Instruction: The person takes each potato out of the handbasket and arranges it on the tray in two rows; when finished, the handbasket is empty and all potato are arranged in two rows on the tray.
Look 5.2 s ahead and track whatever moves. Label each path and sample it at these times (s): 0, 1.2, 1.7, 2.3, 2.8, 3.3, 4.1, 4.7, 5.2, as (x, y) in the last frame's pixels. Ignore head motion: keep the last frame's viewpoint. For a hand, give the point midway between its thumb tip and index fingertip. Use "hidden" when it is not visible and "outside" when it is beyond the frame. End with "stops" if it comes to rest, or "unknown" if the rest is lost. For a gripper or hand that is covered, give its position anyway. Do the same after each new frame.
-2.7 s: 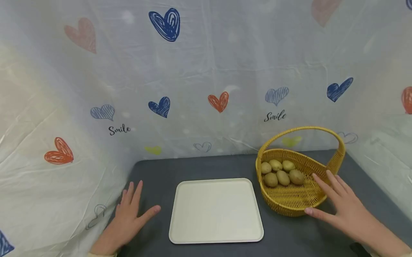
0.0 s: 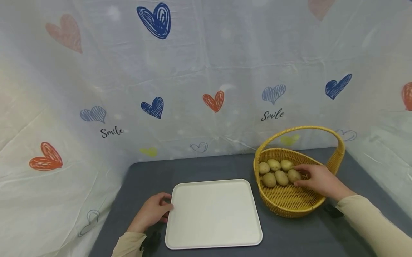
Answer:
brown potato: (294, 176) (295, 176) (268, 189) (209, 192) (193, 193) stops
right hand: (292, 176) (290, 175) (264, 187) (205, 192) (190, 194) (187, 195) stops

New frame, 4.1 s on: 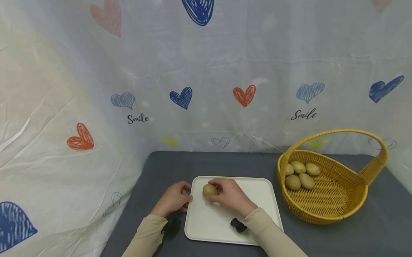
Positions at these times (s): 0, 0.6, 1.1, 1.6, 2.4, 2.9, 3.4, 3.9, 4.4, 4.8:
right hand: (206, 191) (208, 190) (208, 191) (208, 191) (209, 192) (243, 195) (304, 176) (315, 164) (315, 167) (313, 167)

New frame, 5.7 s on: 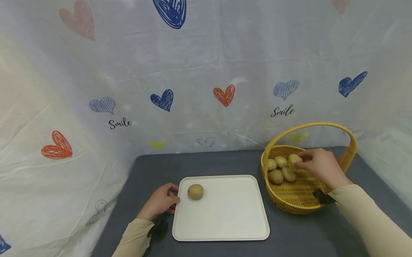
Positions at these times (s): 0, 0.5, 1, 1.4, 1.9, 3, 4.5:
small yellowish potato: (295, 161) (276, 180) (235, 184) (219, 187) (218, 189) stops
right hand: (294, 160) (274, 182) (234, 184) (218, 189) (216, 191) (216, 192) (282, 156)

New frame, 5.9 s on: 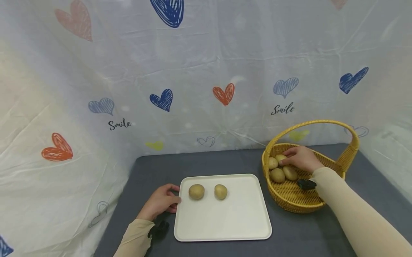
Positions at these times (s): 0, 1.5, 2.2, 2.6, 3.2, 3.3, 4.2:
yellowish oval potato: (281, 159) (246, 186) (245, 189) stops
right hand: (280, 157) (245, 185) (243, 188) stops

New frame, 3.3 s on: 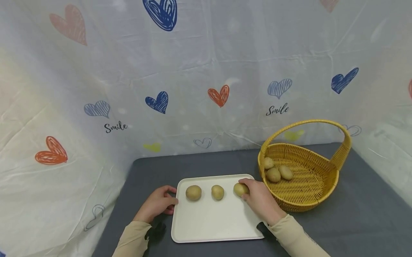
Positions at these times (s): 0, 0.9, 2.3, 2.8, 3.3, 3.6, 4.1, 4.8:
brown oval potato: (286, 173) (286, 173) (285, 172) (285, 172) (288, 169) (285, 170) (259, 182) (210, 202)

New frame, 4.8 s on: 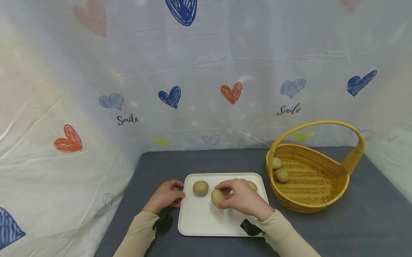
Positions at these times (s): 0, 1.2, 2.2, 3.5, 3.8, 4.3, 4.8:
brown oval potato: (218, 198) (199, 211) stops
right hand: (214, 198) (196, 212) (197, 211) (286, 168) (285, 170) (282, 173) (281, 173)

